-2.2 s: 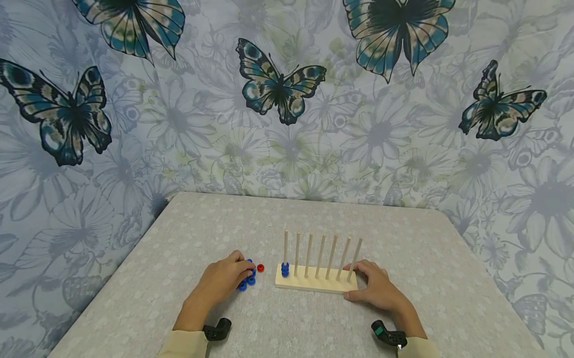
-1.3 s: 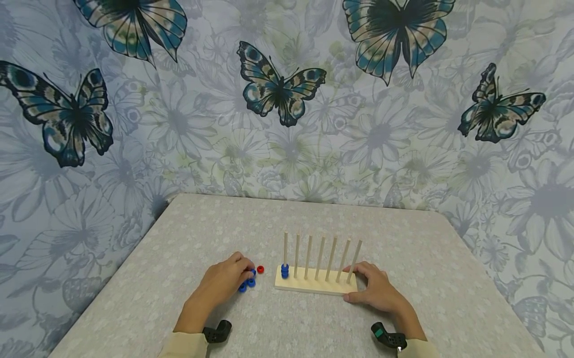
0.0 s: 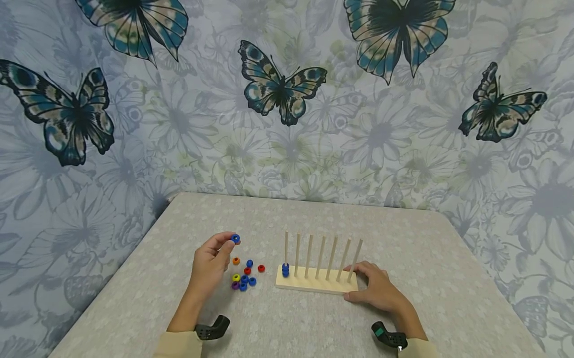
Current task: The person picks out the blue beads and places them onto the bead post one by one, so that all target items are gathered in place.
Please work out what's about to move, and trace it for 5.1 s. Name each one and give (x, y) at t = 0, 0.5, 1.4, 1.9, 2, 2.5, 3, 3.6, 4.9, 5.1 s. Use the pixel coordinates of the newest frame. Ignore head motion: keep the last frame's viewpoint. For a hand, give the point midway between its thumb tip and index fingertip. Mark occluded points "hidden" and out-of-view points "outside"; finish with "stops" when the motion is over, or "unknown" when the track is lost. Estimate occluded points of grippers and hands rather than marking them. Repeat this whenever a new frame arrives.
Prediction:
blue bead: (235, 239) (241, 233) (274, 222) (279, 223) (282, 226) (286, 227) (288, 228) (288, 230) (288, 233) (287, 261)
left hand: (228, 238) (231, 234) (266, 220) (272, 224) (273, 226) (277, 228) stops

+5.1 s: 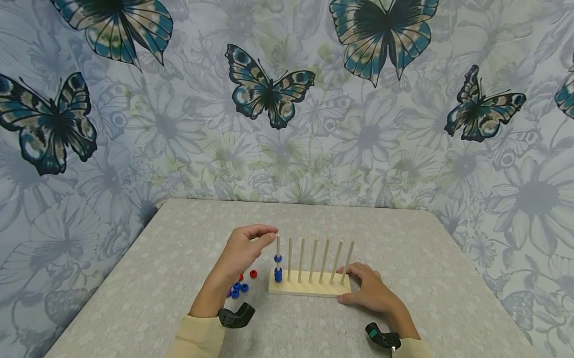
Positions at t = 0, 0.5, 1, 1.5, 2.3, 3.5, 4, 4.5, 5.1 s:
left hand: (269, 233) (265, 230) (247, 229) (237, 242) (224, 257) (235, 273) (237, 282) (238, 286) (238, 288)

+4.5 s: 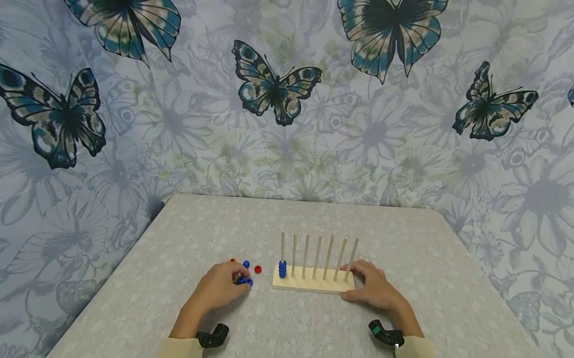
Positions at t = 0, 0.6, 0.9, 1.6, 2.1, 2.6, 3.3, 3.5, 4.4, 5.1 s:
blue bead: (249, 282) (250, 283) (250, 283) (250, 282) (250, 274) (249, 266) (249, 263) (250, 261) (256, 231) (264, 216)
left hand: (243, 282) (243, 283) (243, 284) (243, 283) (243, 275) (243, 268) (243, 263) (244, 262) (249, 233) (257, 219)

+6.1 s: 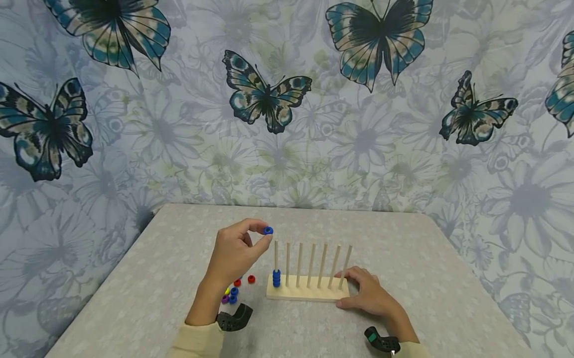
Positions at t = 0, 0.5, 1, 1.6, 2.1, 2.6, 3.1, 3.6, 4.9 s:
blue bead: (268, 231) (272, 235) (274, 237) (276, 239) (276, 241) (276, 243) (276, 270) stops
left hand: (264, 234) (267, 238) (270, 239) (273, 242) (272, 244) (271, 245) (270, 244) (266, 241) (232, 247)

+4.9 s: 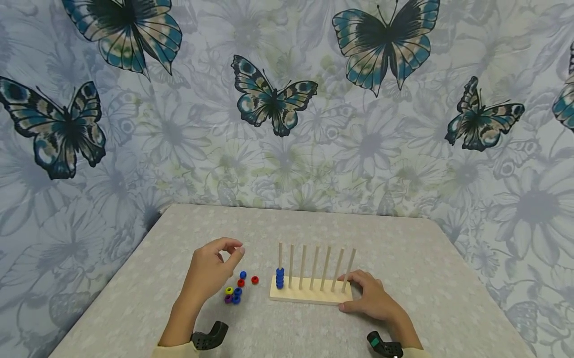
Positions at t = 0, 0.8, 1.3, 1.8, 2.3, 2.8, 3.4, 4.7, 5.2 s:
left hand: (237, 247) (232, 271) (233, 286) (233, 298) (233, 302) (233, 302) (232, 302) (232, 302) (232, 294)

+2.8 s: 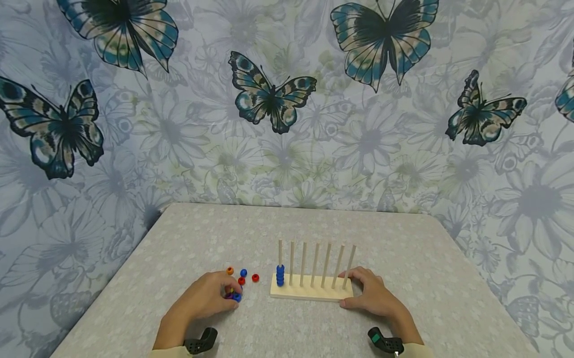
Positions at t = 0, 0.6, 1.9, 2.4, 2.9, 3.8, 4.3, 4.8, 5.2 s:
blue bead: (237, 297) (237, 297) (238, 297) (238, 290) (238, 283) (239, 277) (252, 261) (254, 238) (263, 228)
left hand: (233, 300) (232, 300) (232, 300) (232, 293) (233, 286) (235, 280) (247, 264) (250, 241) (259, 230)

